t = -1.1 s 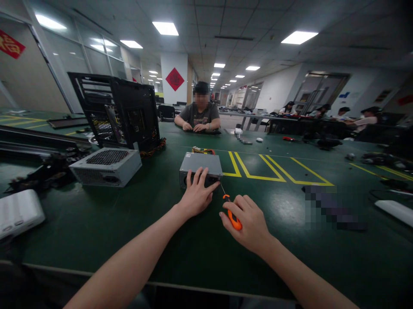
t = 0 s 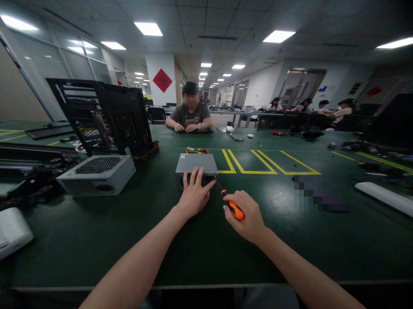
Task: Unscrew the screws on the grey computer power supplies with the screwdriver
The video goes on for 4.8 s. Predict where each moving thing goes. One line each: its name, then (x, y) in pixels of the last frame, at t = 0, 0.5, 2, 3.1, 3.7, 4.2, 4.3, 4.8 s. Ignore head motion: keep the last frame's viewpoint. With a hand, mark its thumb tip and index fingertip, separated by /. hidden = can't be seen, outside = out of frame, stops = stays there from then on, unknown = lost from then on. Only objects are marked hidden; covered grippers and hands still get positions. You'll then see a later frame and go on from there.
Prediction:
orange and black screwdriver: (230, 202) (231, 201) (232, 200) (230, 202) (228, 205) (221, 203) (221, 202) (229, 202)
left hand: (207, 192)/(215, 181) (207, 192)/(215, 181) (208, 191)/(216, 180) (208, 192)/(215, 180) (209, 191)/(215, 180) (208, 193)/(211, 189) (208, 193)/(209, 190) (204, 194)/(206, 191)
right hand: (227, 207)/(225, 203) (228, 205)/(227, 202) (228, 204)/(227, 197) (225, 206)/(224, 203) (226, 208)/(223, 205) (220, 209)/(216, 202) (220, 208)/(216, 202) (227, 206)/(224, 203)

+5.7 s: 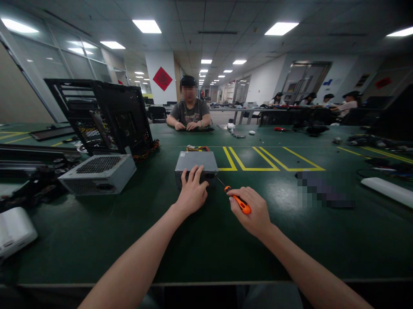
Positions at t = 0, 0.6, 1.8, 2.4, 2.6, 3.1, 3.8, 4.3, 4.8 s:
orange and black screwdriver: (234, 197) (228, 201) (234, 194) (271, 201) (282, 217) (285, 228) (253, 230) (250, 230) (247, 232)
left hand: (205, 189)/(207, 187) (206, 189)/(210, 184) (209, 189)/(217, 178) (214, 193)/(223, 183) (231, 203)/(235, 199) (236, 205)/(236, 207) (212, 195)/(212, 193) (214, 196)/(215, 197) (214, 196)/(214, 196)
right hand: (232, 199)/(228, 197) (225, 206)/(224, 204) (232, 198)/(231, 194) (269, 201)/(268, 199) (283, 216)/(280, 214) (288, 227)/(283, 225) (259, 230)/(253, 226) (256, 232)/(251, 228) (248, 236)/(245, 230)

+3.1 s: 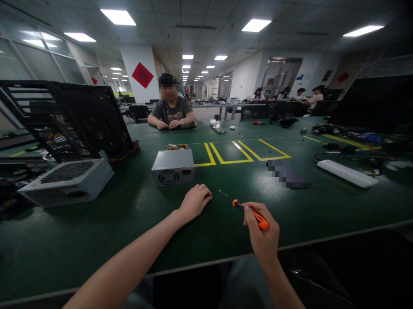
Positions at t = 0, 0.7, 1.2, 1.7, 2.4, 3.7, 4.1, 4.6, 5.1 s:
orange and black screwdriver: (245, 210) (219, 216) (217, 217) (214, 218) (209, 219) (195, 195) (194, 196) (193, 195) (188, 194)
left hand: (211, 197)/(211, 198) (186, 190)/(187, 188) (188, 191)/(191, 191) (187, 191)/(189, 190) (186, 192)/(188, 182) (187, 191)/(188, 190) (186, 192)/(189, 190) (186, 191)/(188, 190) (172, 181)/(176, 179)
right hand: (247, 209)/(244, 208) (223, 215)/(220, 213) (222, 217)/(219, 214) (215, 222)/(213, 217) (208, 226)/(207, 221) (196, 200)/(190, 197) (195, 201)/(189, 198) (194, 201)/(189, 196) (185, 199)/(186, 196)

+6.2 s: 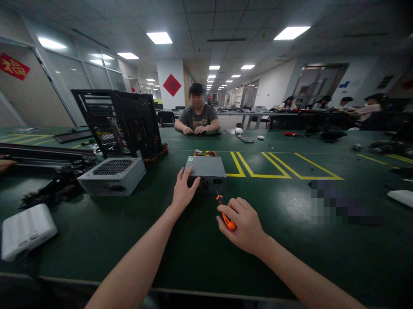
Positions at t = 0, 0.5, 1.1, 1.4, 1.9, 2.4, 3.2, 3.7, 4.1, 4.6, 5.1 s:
orange and black screwdriver: (223, 209) (232, 204) (226, 211) (230, 208) (231, 208) (230, 210) (229, 212) (231, 214) (231, 212) (230, 210) (227, 209)
left hand: (198, 179)/(193, 168) (197, 180)/(198, 173) (208, 187)/(212, 176) stops
right hand: (220, 217)/(219, 212) (229, 210)/(228, 205) (224, 217)/(222, 212) (225, 212)/(224, 205) (225, 213)/(225, 205) (225, 214)/(225, 207) (228, 219)/(224, 214) (229, 219)/(226, 213) (227, 217)/(226, 210) (227, 216)/(227, 208) (229, 217)/(221, 213)

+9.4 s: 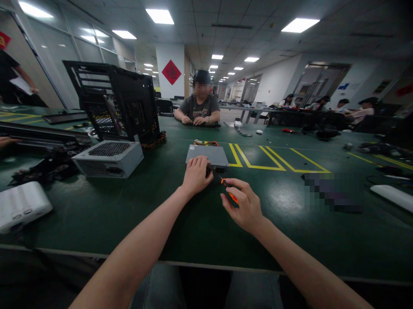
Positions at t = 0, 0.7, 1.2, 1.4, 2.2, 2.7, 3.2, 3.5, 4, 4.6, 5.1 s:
orange and black screwdriver: (228, 191) (228, 190) (228, 190) (228, 190) (227, 191) (227, 193) (224, 197) stops
right hand: (227, 197)/(225, 191) (228, 197)/(226, 189) (226, 197)/(225, 190) (228, 196)/(225, 192) (227, 197)/(225, 191) (224, 200)/(222, 194) (220, 203)/(219, 202) (222, 203)/(219, 197) (219, 201)/(223, 190) (219, 204)/(219, 202) (221, 202)/(219, 199)

